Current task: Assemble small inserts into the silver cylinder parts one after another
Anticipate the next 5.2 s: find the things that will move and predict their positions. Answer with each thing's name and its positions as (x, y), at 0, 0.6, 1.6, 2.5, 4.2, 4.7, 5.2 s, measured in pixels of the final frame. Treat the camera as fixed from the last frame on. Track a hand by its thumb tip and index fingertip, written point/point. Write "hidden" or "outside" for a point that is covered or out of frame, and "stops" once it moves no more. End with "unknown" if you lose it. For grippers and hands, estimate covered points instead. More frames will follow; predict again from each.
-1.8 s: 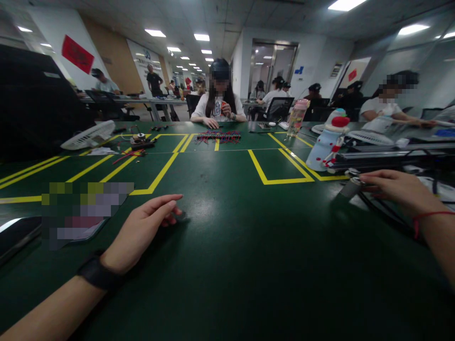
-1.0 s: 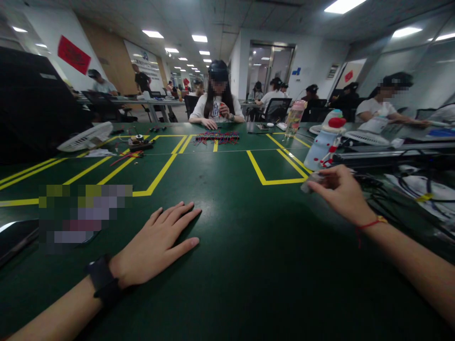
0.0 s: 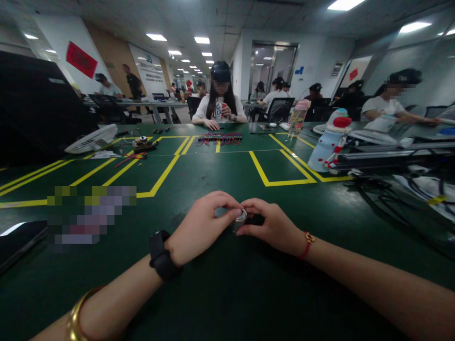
silver metal cylinder: (240, 220) (246, 212) hidden (353, 191) (353, 191) (356, 188) (278, 208)
left hand: (241, 209)/(244, 211) (236, 227)/(235, 227) (164, 196)/(187, 197) (179, 203)/(190, 199) (179, 206)/(190, 205) (181, 208)/(191, 205) (203, 211)/(208, 201)
right hand: (239, 237)/(237, 209) (246, 222)/(245, 204) unknown

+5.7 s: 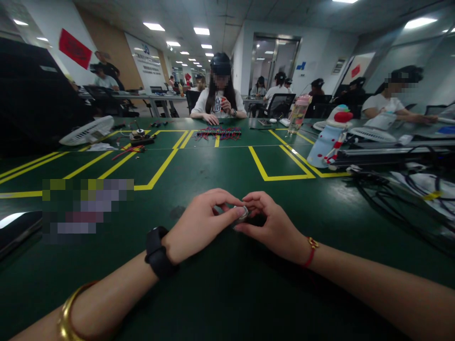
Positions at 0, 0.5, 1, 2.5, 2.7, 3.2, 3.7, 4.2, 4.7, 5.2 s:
silver metal cylinder: (241, 214) (245, 213) (245, 214) (352, 186) (352, 186) (352, 186) (352, 186) (325, 177) (245, 231) (233, 211)
left hand: (245, 209)/(246, 209) (232, 219)/(233, 220) (232, 222)/(234, 214) (190, 202)/(191, 204) (188, 203)/(190, 204) (188, 205)/(189, 205) (187, 206)/(189, 205) (195, 208)/(196, 203) (250, 240)/(252, 217) (241, 219)/(229, 207)
right hand: (240, 229)/(243, 202) (245, 221)/(241, 198) (246, 225)/(242, 201) (360, 173)/(360, 174) (367, 175)/(368, 175) (359, 175)/(364, 174) (354, 179)/(363, 177) (323, 179)/(335, 170) (248, 216)/(238, 226) (267, 202)/(249, 212)

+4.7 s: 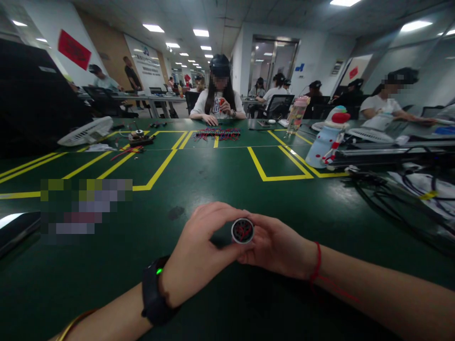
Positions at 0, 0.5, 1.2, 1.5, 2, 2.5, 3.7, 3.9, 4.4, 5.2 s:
silver metal cylinder: (243, 231) (231, 212) (240, 215) (238, 215) (245, 213) (265, 198) (350, 187) stops
left hand: (248, 240)/(250, 217) (239, 219)/(227, 207) (243, 226)/(247, 217) (243, 219)/(243, 200) (231, 217)/(232, 217) (225, 211)/(227, 203) (185, 197)/(189, 204) (183, 198)/(186, 204) (182, 201)/(185, 205) (184, 202)/(188, 205)
right hand: (246, 216)/(236, 226) (265, 202)/(247, 212) (247, 229)/(239, 208) (244, 225)/(245, 196) (246, 223)/(246, 195) (263, 205)/(262, 185) (351, 167)/(355, 167) (360, 177)/(363, 177) (359, 178)/(362, 177) (345, 184)/(358, 177)

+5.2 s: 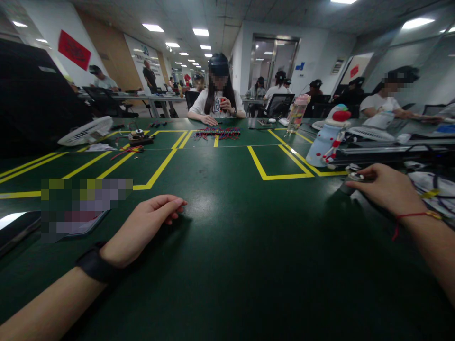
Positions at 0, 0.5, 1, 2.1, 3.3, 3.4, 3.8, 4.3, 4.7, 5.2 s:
silver metal cylinder: (352, 183) (246, 216) (230, 204) (238, 210) (349, 185) stops
left hand: (184, 201)/(187, 204) (238, 233)/(242, 199) (234, 206)/(221, 204) (244, 207)/(244, 200) (182, 197)/(186, 201) (186, 199)/(189, 203) (195, 205)/(194, 211) (195, 206)/(196, 211) (193, 207)/(194, 212) (191, 207)/(193, 212)
right hand: (345, 182)/(358, 175) (250, 203)/(241, 209) (257, 193)/(242, 210) (242, 224)/(244, 192) (344, 185)/(357, 174) (328, 186)/(346, 166) (239, 213)/(238, 212) (356, 176)/(361, 176) (355, 177)/(361, 177) (351, 186)/(356, 179)

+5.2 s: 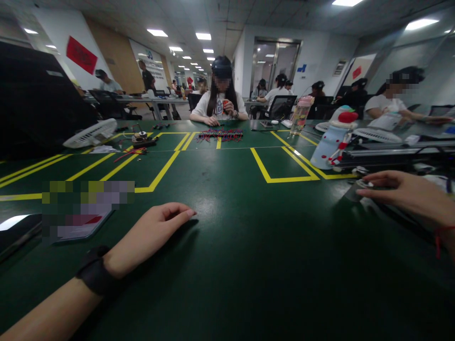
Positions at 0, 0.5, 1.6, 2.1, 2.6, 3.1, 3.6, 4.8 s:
silver metal cylinder: (357, 191) (256, 224) (250, 236) (246, 212) (249, 212) (302, 183) (357, 188) (357, 188)
left hand: (195, 211)/(197, 216) (252, 239)/(260, 205) (244, 215)/(260, 252) (243, 213)/(243, 198) (235, 214)/(237, 214) (208, 202)/(210, 201) (190, 205)/(191, 210) (187, 210)/(188, 212)
right hand: (360, 190)/(365, 182) (262, 207)/(251, 215) (257, 217)/(237, 215) (250, 222)/(247, 190) (252, 220)/(248, 198) (299, 189)/(301, 176) (307, 199)/(306, 183) (359, 178)/(365, 179)

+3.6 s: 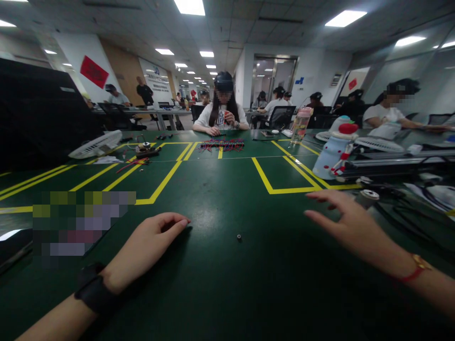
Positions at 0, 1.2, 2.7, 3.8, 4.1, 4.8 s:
silver metal cylinder: (365, 200) (365, 200) (257, 255) (247, 231) (246, 229) (250, 231)
left hand: (190, 219)/(192, 224) (187, 224)/(189, 226) (251, 264)/(257, 245) (242, 236)/(246, 239) (246, 226)/(245, 212) (242, 239)/(242, 235)
right hand: (312, 213)/(310, 195) (364, 190)/(370, 191) (253, 227)/(241, 247) (252, 243)/(244, 217) (250, 245)/(251, 205) (251, 245)/(253, 206)

